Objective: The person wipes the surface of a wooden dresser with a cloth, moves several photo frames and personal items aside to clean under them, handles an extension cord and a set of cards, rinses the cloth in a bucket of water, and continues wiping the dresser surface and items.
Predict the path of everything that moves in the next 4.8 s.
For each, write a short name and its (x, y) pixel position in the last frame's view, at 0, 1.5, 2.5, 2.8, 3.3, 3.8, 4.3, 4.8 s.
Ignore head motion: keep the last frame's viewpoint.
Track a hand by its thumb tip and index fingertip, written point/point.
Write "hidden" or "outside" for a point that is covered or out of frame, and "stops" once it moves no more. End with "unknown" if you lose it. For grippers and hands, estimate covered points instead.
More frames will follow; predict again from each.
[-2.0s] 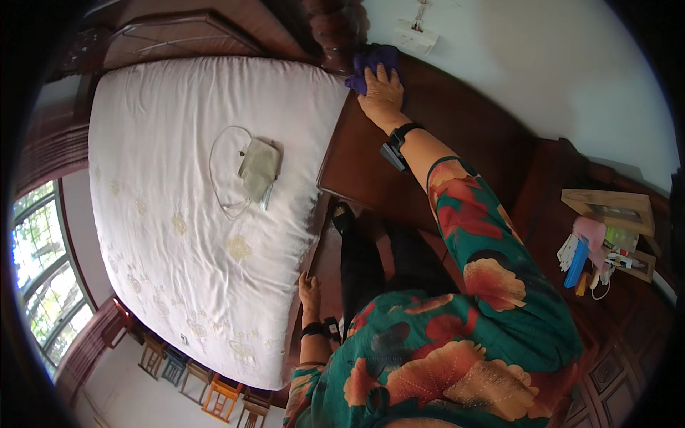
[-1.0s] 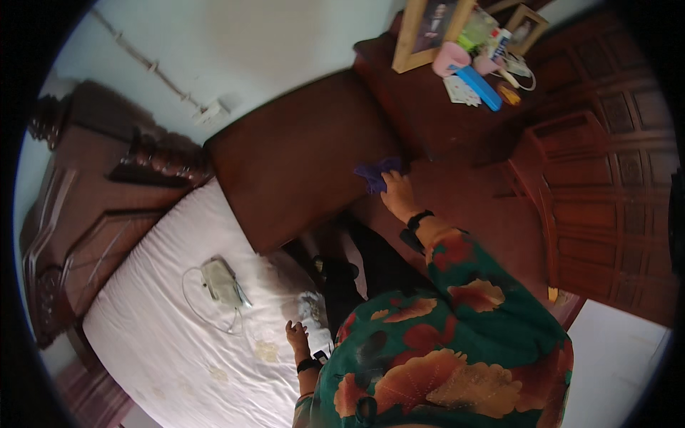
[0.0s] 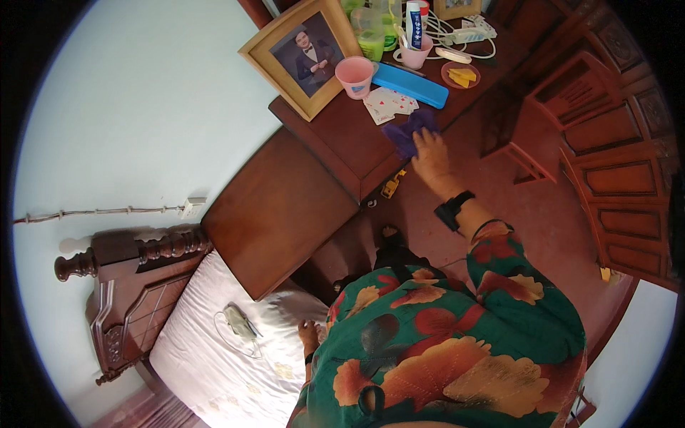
purple cloth: (409, 134) (343, 169) (357, 152) (350, 132) (353, 158) (352, 158) (350, 160) hidden
wooden photo frame with a man in a suit: (306, 56) (306, 56) (306, 56) (306, 56) (304, 55) (304, 57) (270, 85) (203, 185)
left hand: (310, 316)/(304, 313) (286, 268)/(280, 262) (286, 194)/(280, 182) (278, 138)/(267, 126) (279, 79)/(273, 76) (280, 85)/(274, 81) (245, 134)/(239, 131) (200, 257)/(192, 252)
right hand: (411, 159)/(410, 139) (368, 190)/(350, 169) (377, 170)/(362, 148) (365, 151)/(354, 128) (377, 184)/(359, 159) stops

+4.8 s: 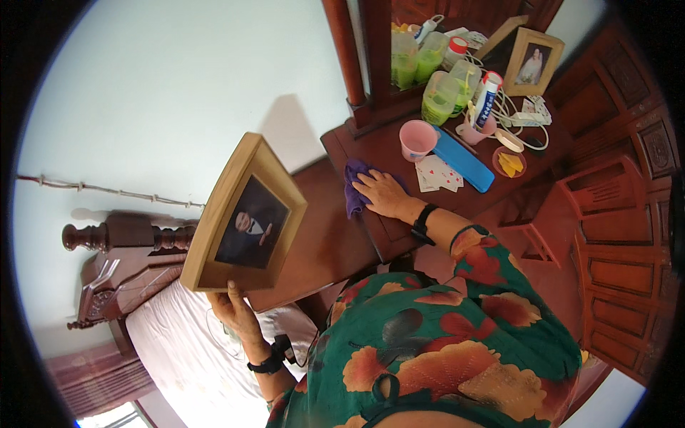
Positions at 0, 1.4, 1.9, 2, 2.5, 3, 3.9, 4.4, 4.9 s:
purple cloth: hidden (335, 140) (368, 123) (379, 119) (369, 134) (344, 162) (386, 198) (377, 179) (337, 169)
wooden photo frame with a man in a suit: (250, 219) (237, 256) (235, 258) (237, 255) (249, 242) (252, 247) (247, 264) (255, 260) (254, 267)
left hand: (229, 282)/(220, 273) (225, 306)/(220, 302) (227, 305)/(217, 301) (228, 304)/(219, 300) (233, 288)/(223, 284) (234, 294)/(227, 290) (237, 304)/(230, 301) (243, 301)/(235, 298) (246, 309)/(237, 306)

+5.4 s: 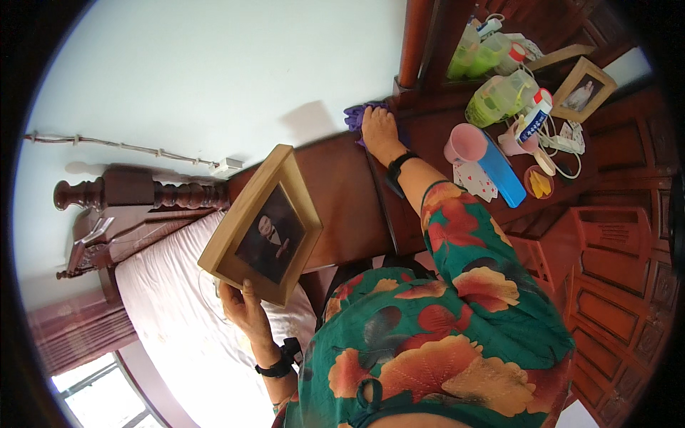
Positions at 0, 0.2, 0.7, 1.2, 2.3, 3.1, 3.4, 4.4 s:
purple cloth: (365, 118) (378, 143) (421, 214) (427, 209) (427, 211) (424, 210) (421, 200) (438, 219)
wooden photo frame with a man in a suit: (268, 230) (275, 213) (324, 157) (385, 128) (414, 98) (435, 105) stops
blue plastic case: (501, 171) (501, 171) (501, 171) (501, 171) (501, 171) (501, 171) (501, 171) (527, 204)
left hand: (244, 280)/(237, 273) (248, 260)/(238, 252) (272, 196)/(268, 188) (333, 150)/(327, 137) (365, 120)/(355, 110) (429, 175)/(425, 159) (481, 198)/(489, 178) (522, 223)/(539, 209)
right hand: (370, 120)/(371, 108) (386, 154)/(386, 137) (424, 228)/(424, 208) (431, 226)/(429, 205) (428, 229)/(424, 209) (425, 232)/(422, 211) (429, 232)/(422, 228) (451, 238)/(444, 225)

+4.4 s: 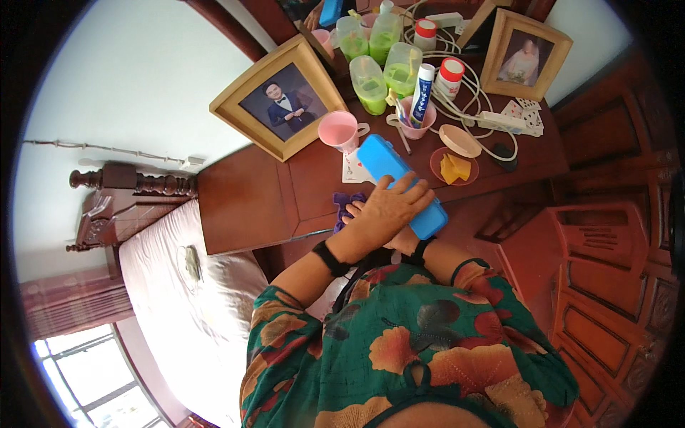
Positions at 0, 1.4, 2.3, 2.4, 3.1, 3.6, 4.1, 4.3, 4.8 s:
purple cloth: (346, 208) (401, 192) (390, 196) (392, 194) (389, 186) (392, 196) (387, 214) (396, 209) (397, 221)
blue plastic case: (400, 184) (304, 197) stops
bunch of playing cards: (355, 168) (370, 165) (370, 163) (372, 163) (364, 169) (359, 192) (362, 204) stops
left hand: (409, 209)/(431, 192) (354, 174)/(343, 168) (362, 175)/(350, 173) (362, 175)/(351, 175) (359, 193)/(356, 197) (360, 218)/(371, 226) (362, 216)/(367, 214) (366, 221)/(368, 219) (371, 222)/(374, 219)
right hand: (361, 228)/(352, 214) (412, 195)/(412, 171) (400, 195)/(392, 173) (401, 192)/(392, 171) (392, 179)/(382, 148) (396, 190)/(370, 173) (398, 212)/(371, 198) (409, 208)/(388, 187) (409, 217)/(385, 203)

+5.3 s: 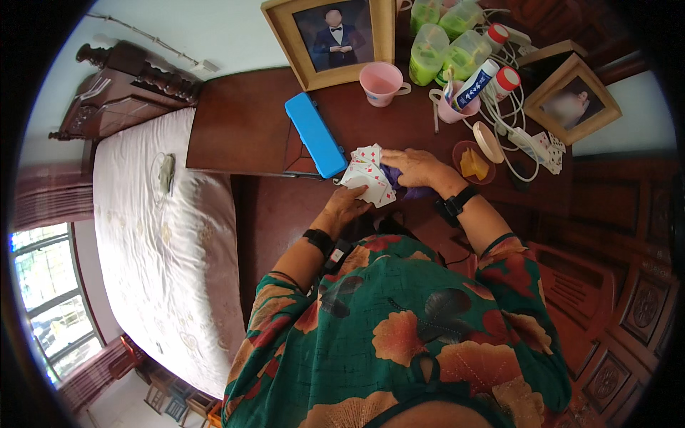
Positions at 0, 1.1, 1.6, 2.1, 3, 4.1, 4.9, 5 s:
purple cloth: (400, 182) (382, 135) (375, 144) (386, 147) (379, 130) (378, 106) (385, 157) (389, 163)
bunch of playing cards: (367, 177) (316, 209) (253, 167) (273, 145) stops
empty pink mug: (381, 82) (381, 82) (381, 82) (381, 82) (381, 82) (346, 86) (340, 83) (340, 83)
left hand: (365, 187)/(365, 181) (305, 212)/(309, 205) (254, 167)/(258, 162) (272, 143)/(271, 138) (265, 99)/(256, 87) (353, 100)/(343, 63) (394, 126)/(388, 118) (418, 128)/(408, 124)
right hand: (406, 177)/(383, 155) (394, 150)/(398, 126) (380, 159)/(375, 134) (399, 166)/(396, 142) (378, 154)/(376, 131) (386, 116)/(384, 99) (388, 187)/(382, 163) (389, 189)/(384, 166)

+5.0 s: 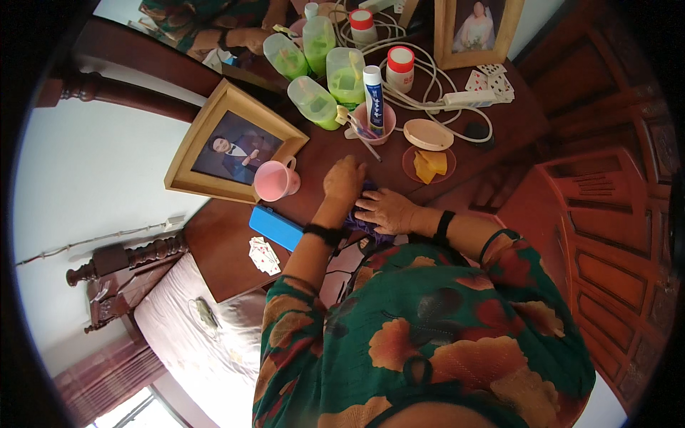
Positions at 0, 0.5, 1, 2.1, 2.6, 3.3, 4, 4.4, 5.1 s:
purple cloth: (362, 210) (365, 206) (355, 177) (359, 188) (356, 190) (361, 191) (356, 185) (392, 216) (410, 164)
slim gray pen: (367, 146) (342, 149) (313, 182) (318, 186) stops
round pale pink lid: (428, 134) (428, 134) (428, 134) (429, 133) (437, 152) (427, 170) (434, 162) (399, 168) (342, 195)
round pink container with yellow pieces: (429, 165) (429, 165) (429, 165) (429, 165) (429, 165) (429, 165) (437, 173) (401, 180) (345, 204)
left hand: (364, 164)/(353, 165) (350, 168)/(342, 173) (324, 200)/(315, 205) (419, 151)/(424, 135) (420, 166)/(414, 147) (412, 168)/(411, 146) (432, 189)/(431, 140) (403, 186)/(383, 141) (362, 210)/(318, 187)
right hand: (376, 230)/(359, 216) (371, 229)/(359, 215) (369, 185)/(360, 164) (393, 221)/(382, 204) (374, 215)/(364, 200) (379, 211)/(372, 197) (386, 223)/(376, 212) (383, 208)/(373, 193) (417, 184)/(411, 163)

